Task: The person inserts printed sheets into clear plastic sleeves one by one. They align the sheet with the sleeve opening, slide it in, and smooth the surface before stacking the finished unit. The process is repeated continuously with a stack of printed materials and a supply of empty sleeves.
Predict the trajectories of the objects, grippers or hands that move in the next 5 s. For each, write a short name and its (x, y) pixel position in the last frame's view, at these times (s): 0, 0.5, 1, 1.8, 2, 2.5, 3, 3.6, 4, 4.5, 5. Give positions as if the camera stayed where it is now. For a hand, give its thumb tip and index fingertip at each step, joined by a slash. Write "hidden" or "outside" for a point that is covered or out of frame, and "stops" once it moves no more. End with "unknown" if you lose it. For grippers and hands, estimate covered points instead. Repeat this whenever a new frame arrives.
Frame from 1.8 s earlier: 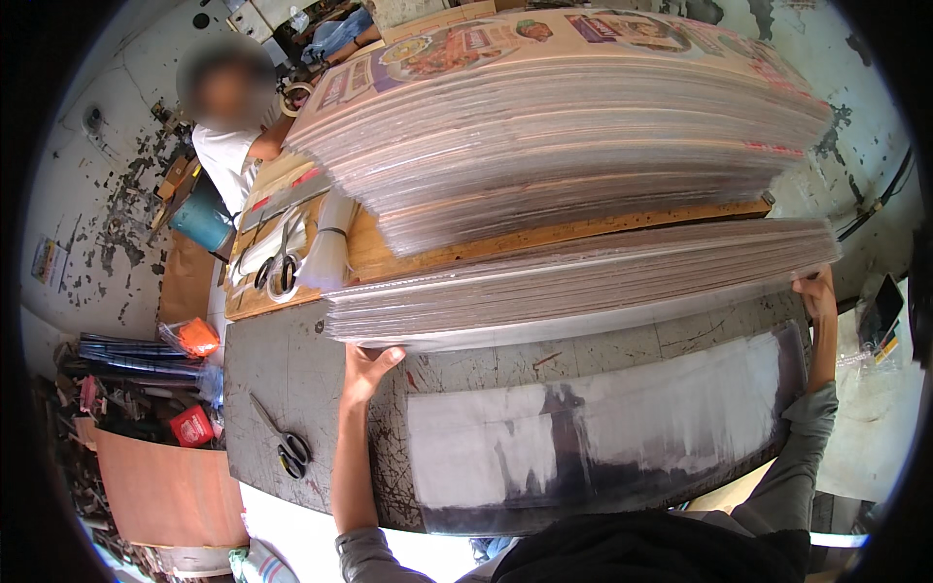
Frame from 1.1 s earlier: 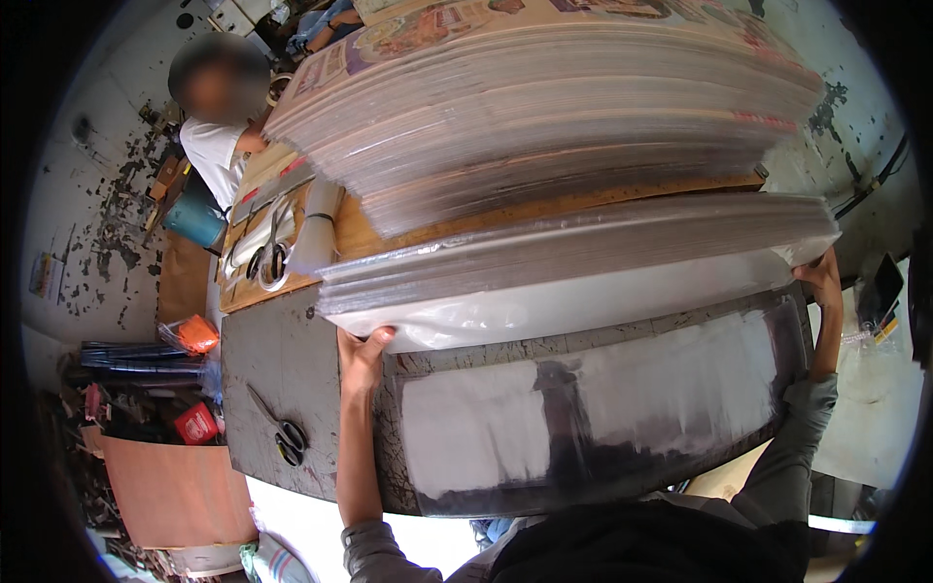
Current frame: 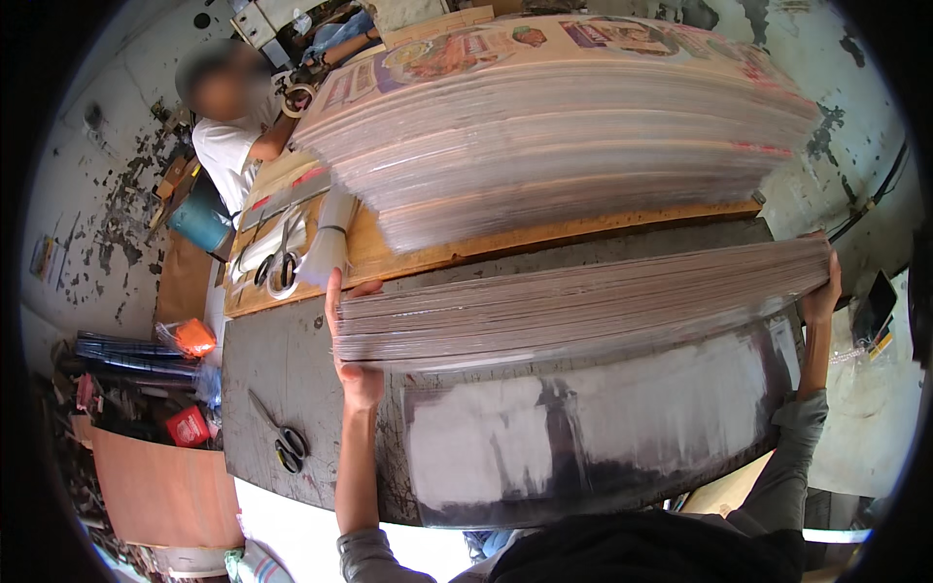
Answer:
bundle of printed sheets in clear sleeves: (590, 310) (590, 317) (563, 332) (557, 322) (566, 319) (575, 322) stops
left hand: (339, 356)/(338, 274) (379, 366)/(368, 296) (373, 366)/(365, 294) (400, 352)/(419, 323) (403, 356)/(422, 327) (406, 355)/(421, 328) (397, 356)/(420, 332) (389, 353)/(418, 331) (388, 347)/(419, 329) (393, 340)/(419, 328) (395, 340)/(418, 328)
right hand: (831, 252)/(808, 229) (850, 246)/(821, 217) (642, 358)/(646, 248) (639, 344)/(640, 247) (627, 361)/(632, 315) (638, 364)/(634, 374) (631, 362)/(621, 366) (626, 368)/(628, 383) (622, 369)/(629, 385) (625, 364)/(624, 376) (623, 368)/(623, 378)

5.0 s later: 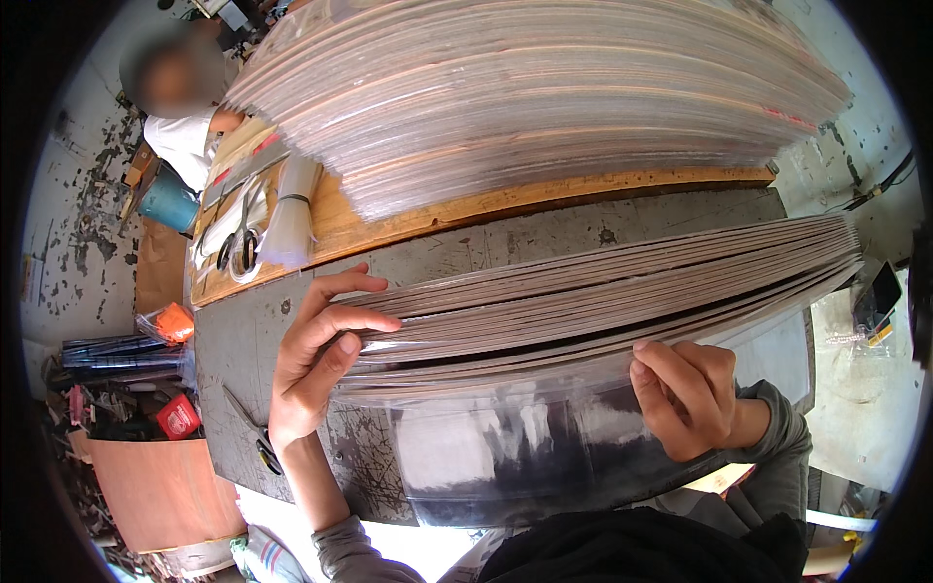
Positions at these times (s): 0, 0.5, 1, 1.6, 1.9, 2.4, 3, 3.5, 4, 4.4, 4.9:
left hand: (362, 345)/(391, 323) (360, 346)/(390, 324) (395, 387)/(391, 330) (397, 380)/(390, 332) (398, 396)/(391, 335) (396, 395)/(390, 329) (397, 384)/(390, 330) (394, 386)/(389, 330) (395, 392)/(388, 331) (392, 413)/(389, 334) (388, 400)/(389, 337)
right hand: (642, 363)/(642, 377) (636, 379)/(631, 385) (632, 379)/(635, 400) (639, 377)/(620, 372) (626, 378)/(617, 370) (618, 382)/(606, 370) (612, 386)/(609, 365) (611, 394)/(608, 379) (612, 397)/(604, 385) stops

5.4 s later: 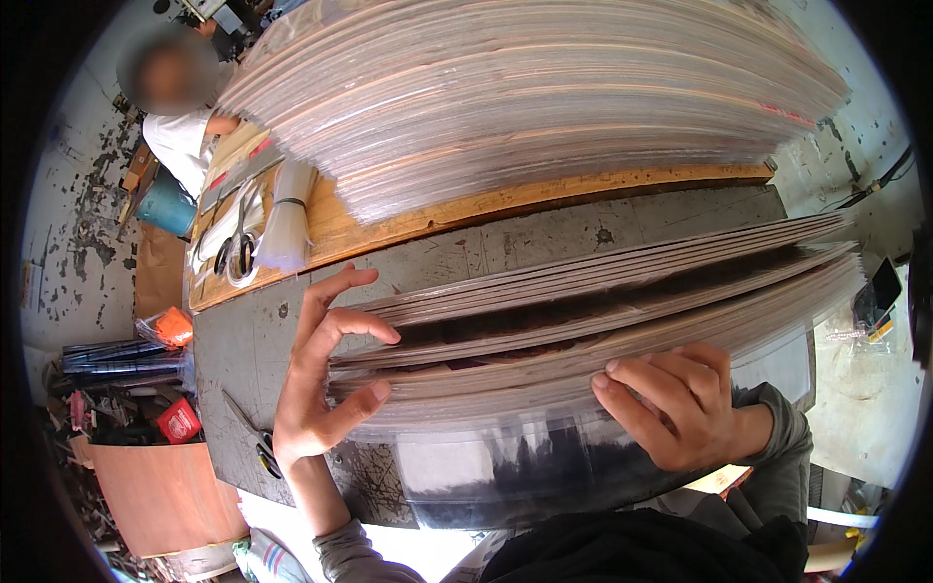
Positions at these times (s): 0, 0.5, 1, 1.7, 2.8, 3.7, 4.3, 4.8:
left hand: (386, 400)/(385, 340) (386, 394)/(386, 340) (386, 390)/(385, 343) (381, 380)/(387, 339) (374, 347)/(390, 341) (387, 353)/(381, 332) (368, 345)/(358, 285) (376, 346)/(365, 285)
right hand: (612, 401)/(599, 386) (608, 405)/(597, 393) (622, 388)/(589, 370) (613, 388)/(594, 364) (618, 384)/(590, 368) (652, 386)/(632, 285) (641, 393)/(637, 327) (639, 394)/(630, 324)

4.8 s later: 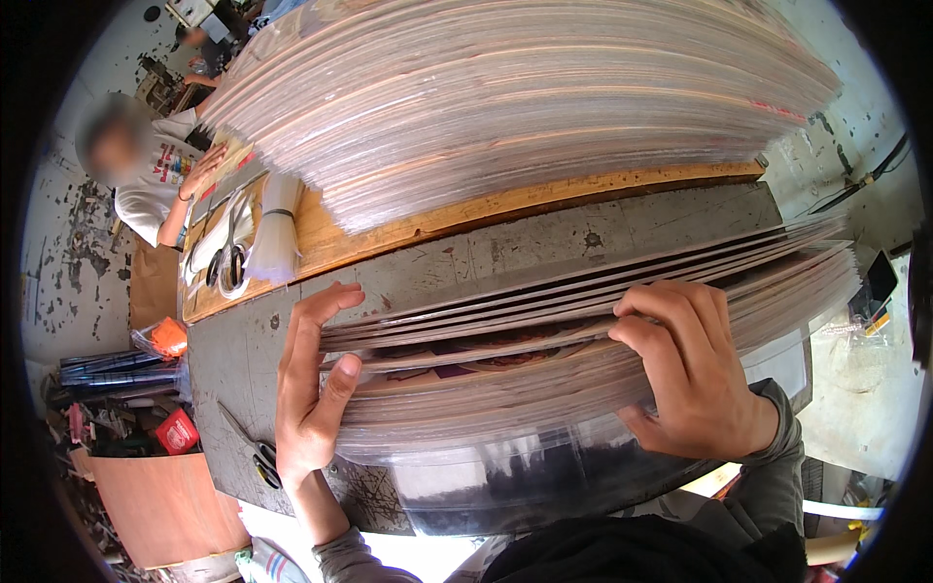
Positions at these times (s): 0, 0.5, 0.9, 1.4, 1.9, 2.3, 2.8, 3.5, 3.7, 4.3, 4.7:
bundle of printed sheets in clear sleeves: (580, 347) (578, 348) (577, 349) (578, 348) (577, 345) (578, 335) (579, 284) (613, 317) (612, 322) (612, 313) (617, 312)
left hand: (363, 361)/(352, 298) (359, 355)/(352, 298) (363, 356)/(356, 299) (362, 354)/(360, 304) (360, 357)/(360, 303) (333, 354)/(351, 297) (404, 371)/(382, 308) (360, 311)/(342, 310) (369, 331)/(356, 329) (339, 317)/(350, 303) (369, 306)/(386, 309)
right hand: (632, 402)/(620, 333) (630, 394)/(610, 318) (629, 395)/(611, 335) (631, 373)/(604, 317) (631, 375)/(601, 320) (609, 370)/(594, 306) (657, 301)/(620, 191) (731, 345)/(736, 334) (718, 369)/(729, 339) (808, 257)/(792, 259) (808, 241)/(788, 249)

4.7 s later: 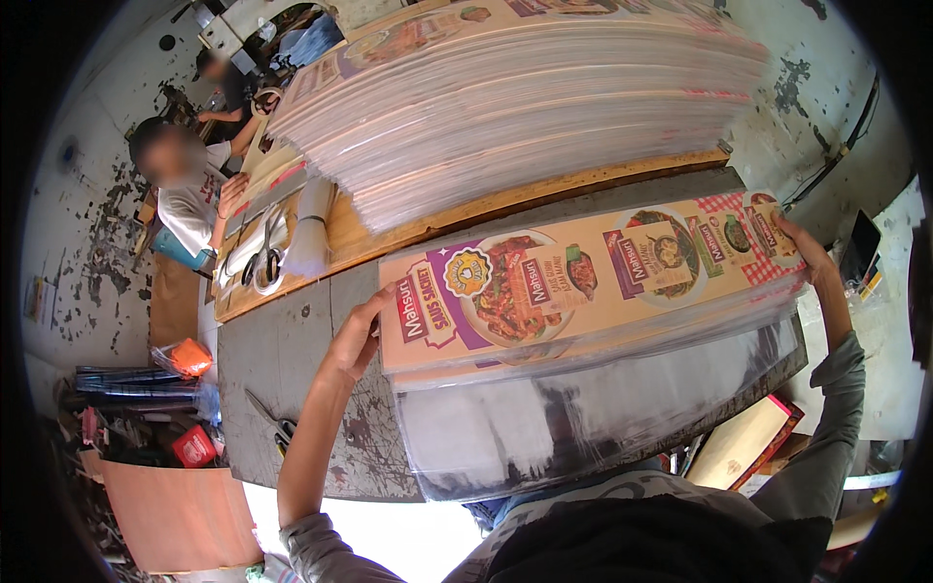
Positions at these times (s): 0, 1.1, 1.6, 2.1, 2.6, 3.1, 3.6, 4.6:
bundle of printed sheets in clear sleeves: (595, 284) (559, 218) (558, 233) (558, 229) (560, 232) (553, 226) stops
left hand: (388, 283)/(402, 295) (350, 299)/(323, 270) (365, 312)/(333, 264) (363, 313)/(319, 258) (371, 304)/(335, 252) (417, 276)/(397, 223) (430, 278)/(404, 227) (468, 265)/(437, 205)
right hand: (776, 210)/(761, 223) (772, 187)/(765, 164) (779, 205)/(752, 151) (786, 195)/(769, 156) (765, 196)/(758, 150) (679, 230)/(662, 156) (677, 230)/(659, 163) (683, 219)/(661, 150)

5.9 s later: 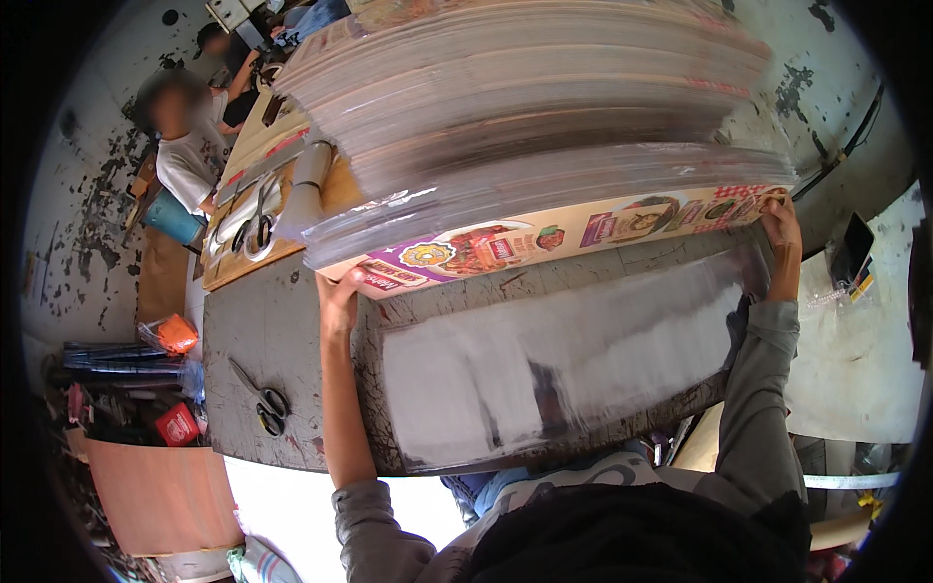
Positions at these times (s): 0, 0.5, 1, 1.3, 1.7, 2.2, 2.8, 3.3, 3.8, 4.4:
bundle of printed sheets in clear sleeves: (557, 213) (555, 204) (551, 193) (549, 193) (550, 201) stops
left hand: (365, 268)/(342, 230) (370, 262)/(355, 232) (376, 251)/(363, 231) (366, 258)/(346, 237) (353, 269)/(343, 236) (366, 254)/(344, 233) (342, 251)/(342, 230) (343, 254)/(337, 233) (334, 252)/(334, 232) (328, 262)/(325, 228)
right hand: (767, 202)/(768, 186) (756, 200)/(746, 179) (751, 189)/(743, 171) (751, 192)/(748, 171) (769, 194)/(758, 171) (761, 192)/(756, 173) (762, 186)/(758, 176) (774, 185)/(756, 171) (770, 185)/(755, 172) (786, 178)/(763, 166)

